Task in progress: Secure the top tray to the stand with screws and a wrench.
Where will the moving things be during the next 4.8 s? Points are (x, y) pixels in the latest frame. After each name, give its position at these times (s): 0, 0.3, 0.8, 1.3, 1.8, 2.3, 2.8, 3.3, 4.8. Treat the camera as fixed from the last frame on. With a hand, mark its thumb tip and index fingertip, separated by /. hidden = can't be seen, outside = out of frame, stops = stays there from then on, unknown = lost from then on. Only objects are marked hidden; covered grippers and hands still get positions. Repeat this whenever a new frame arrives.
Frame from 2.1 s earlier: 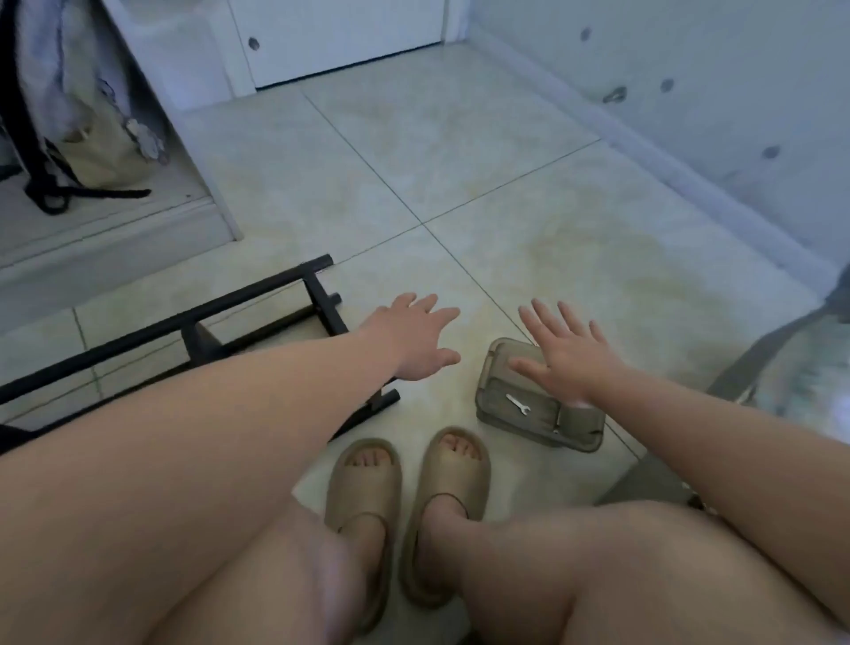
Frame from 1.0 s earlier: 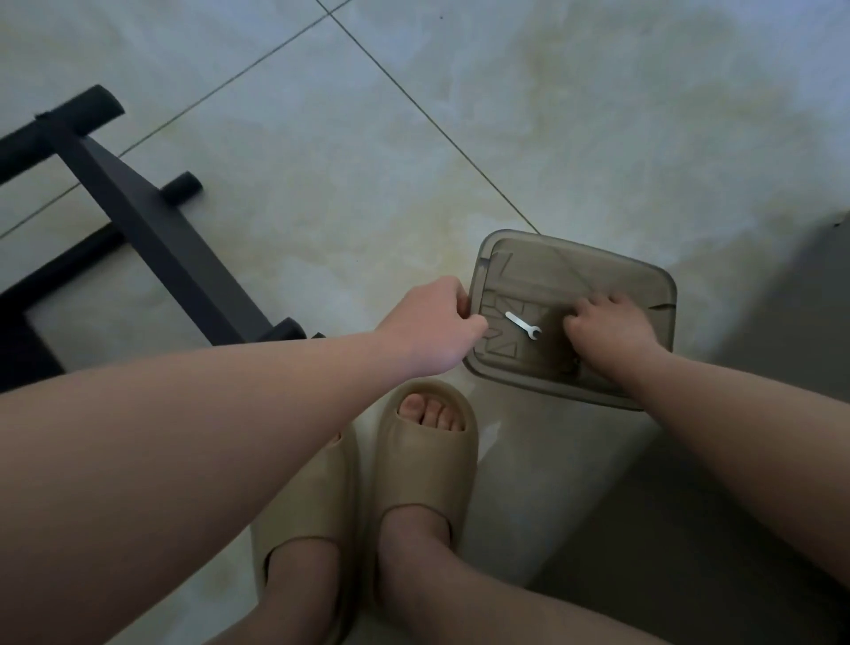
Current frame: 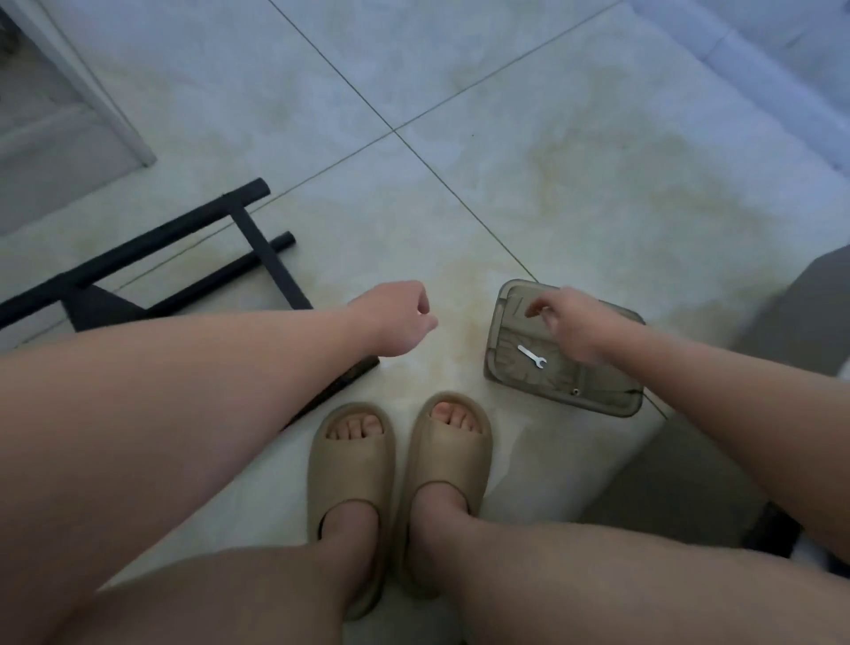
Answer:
black metal tray stand: (113, 310) (113, 310) (129, 350) (123, 366) (123, 364) (125, 364) (125, 361) (126, 360) (272, 267)
silver screw: hidden (404, 342) (337, 355) (337, 366) (341, 367) (334, 364) (333, 367) (336, 363) hidden
left hand: (434, 312)/(424, 311) (314, 320)/(308, 325) (319, 309)/(326, 342) (328, 334)/(333, 354) (326, 335)/(331, 356) (323, 335)/(331, 358) (323, 335)/(333, 358) (324, 336)/(332, 358) (427, 313)/(421, 299)
right hand: (547, 312)/(527, 312) (406, 329)/(412, 331) (353, 359)/(341, 355) (352, 371)/(342, 364) (347, 374)/(349, 370) (338, 373)/(339, 369) (337, 375)/(336, 372) (342, 370)/(337, 364) (507, 353)/(503, 333)

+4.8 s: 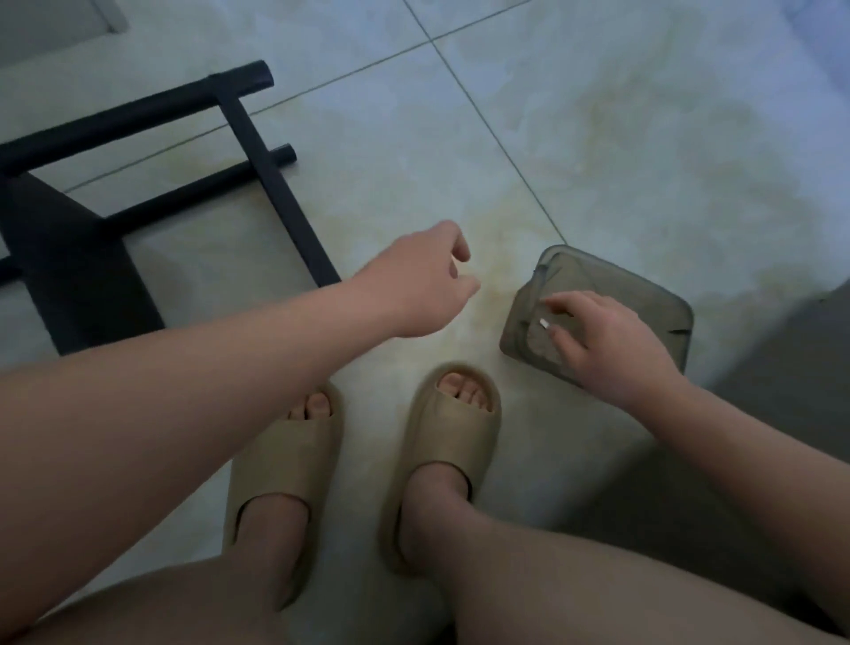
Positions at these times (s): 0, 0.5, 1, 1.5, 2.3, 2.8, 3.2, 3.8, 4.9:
black metal tray stand: (80, 279) (80, 279) (80, 279) (80, 279) (43, 255) (52, 270) (112, 253) (114, 233) (126, 228)
left hand: (477, 274)/(467, 255) (543, 322)/(527, 314) (540, 322)/(531, 319) (513, 270)/(514, 289) (256, 279)/(279, 252) (326, 304)/(347, 303) (343, 323)/(362, 325) (342, 301)/(343, 307) (352, 332)/(354, 330)
right hand: (553, 332)/(549, 309) (610, 361)/(602, 359) (602, 368)/(595, 359) (565, 291)/(562, 289) (344, 313)/(335, 271) (346, 342)/(353, 291) (352, 370)/(361, 264) (341, 363)/(338, 220) (338, 364)/(335, 222)

